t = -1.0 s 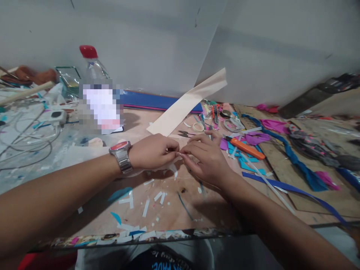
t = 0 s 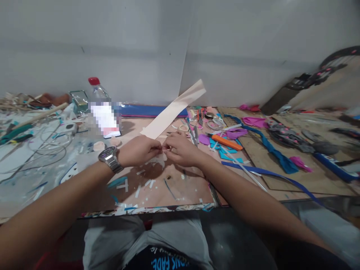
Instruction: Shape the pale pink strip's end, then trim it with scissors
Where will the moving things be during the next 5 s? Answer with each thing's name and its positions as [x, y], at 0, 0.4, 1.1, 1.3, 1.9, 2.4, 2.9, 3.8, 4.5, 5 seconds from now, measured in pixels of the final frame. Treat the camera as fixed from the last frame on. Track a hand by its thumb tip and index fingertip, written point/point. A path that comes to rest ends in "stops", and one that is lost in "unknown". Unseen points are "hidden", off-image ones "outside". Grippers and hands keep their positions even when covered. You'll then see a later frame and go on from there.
thin pale pink paper strip: [163, 153] [160, 149] [157, 157] [158, 158] [157, 155] [156, 154] [156, 150] [155, 157] stops
left hand: [160, 150]/[159, 154] [157, 146]/[155, 149] [156, 152]/[153, 157] [156, 153]/[153, 158] [151, 152]/[149, 158] [149, 152]/[146, 157] [144, 147]/[145, 149] [154, 152]/[150, 157] [155, 154]/[151, 159] [154, 150]/[153, 156]
right hand: [165, 151]/[165, 153] [163, 145]/[162, 148] [159, 153]/[161, 154] [160, 153]/[161, 156] [158, 151]/[160, 152] [161, 146]/[163, 148] [163, 144]/[165, 146] [156, 152]/[159, 155] [154, 152]/[156, 153] [157, 151]/[155, 152]

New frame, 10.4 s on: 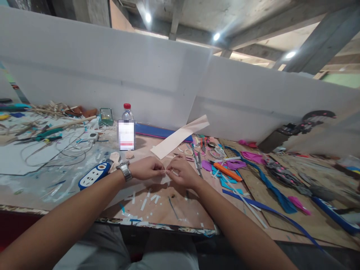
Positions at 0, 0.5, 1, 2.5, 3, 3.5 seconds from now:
left hand: [167, 173]/[157, 177] [167, 172]/[156, 175] [165, 172]/[157, 176] [156, 173]/[161, 175] [162, 170]/[159, 174] [162, 167]/[160, 172]

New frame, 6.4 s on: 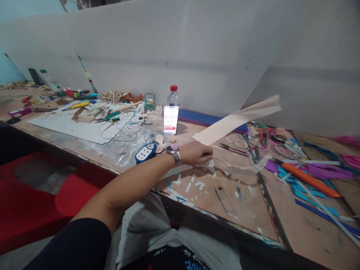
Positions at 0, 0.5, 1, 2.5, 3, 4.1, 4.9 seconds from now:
thin pale pink paper strip: [214, 161] [213, 159] [212, 164] [213, 160] [212, 164] [214, 159] [215, 152]
left hand: [212, 158]/[209, 159] [213, 157]/[207, 160] [213, 162]/[208, 163] [211, 159]/[210, 161] [209, 159]/[211, 162] [208, 161]/[207, 156] [199, 149]/[203, 143]

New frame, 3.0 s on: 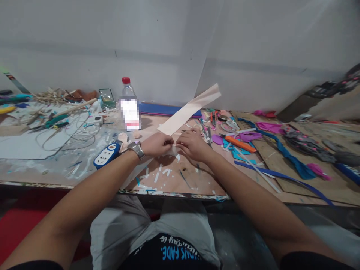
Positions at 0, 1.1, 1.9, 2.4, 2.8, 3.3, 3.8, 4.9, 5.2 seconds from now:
thin pale pink paper strip: [174, 149] [175, 144] [175, 138] [174, 133] [174, 134] [177, 138] [177, 139] [177, 141] [175, 146]
left hand: [170, 146]/[173, 147] [169, 147]/[170, 143] [161, 138]/[165, 132] [155, 130]/[159, 129] [152, 131]/[154, 131] [170, 136]/[168, 136] [170, 138]/[171, 136] [175, 143]/[169, 141] [175, 144]/[172, 146]
right hand: [176, 145]/[178, 147] [181, 140]/[182, 142] [189, 132]/[188, 135] [194, 128]/[193, 131] [194, 128]/[194, 130] [186, 135]/[186, 136] [186, 135]/[186, 138] [182, 138]/[183, 140] [177, 143]/[179, 146]

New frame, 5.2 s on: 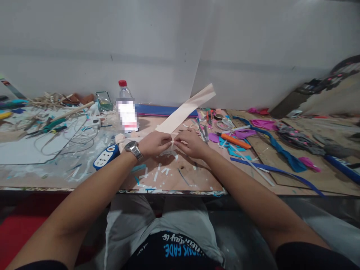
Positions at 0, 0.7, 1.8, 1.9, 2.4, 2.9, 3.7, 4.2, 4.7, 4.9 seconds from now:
left hand: [172, 143]/[170, 146] [173, 145]/[170, 148] [169, 148]/[169, 149] [168, 148]/[168, 149] [172, 146]/[167, 149] [169, 144]/[166, 145] [161, 138]/[159, 141] [164, 141]/[163, 147] [165, 143]/[161, 147] [162, 141]/[158, 145]

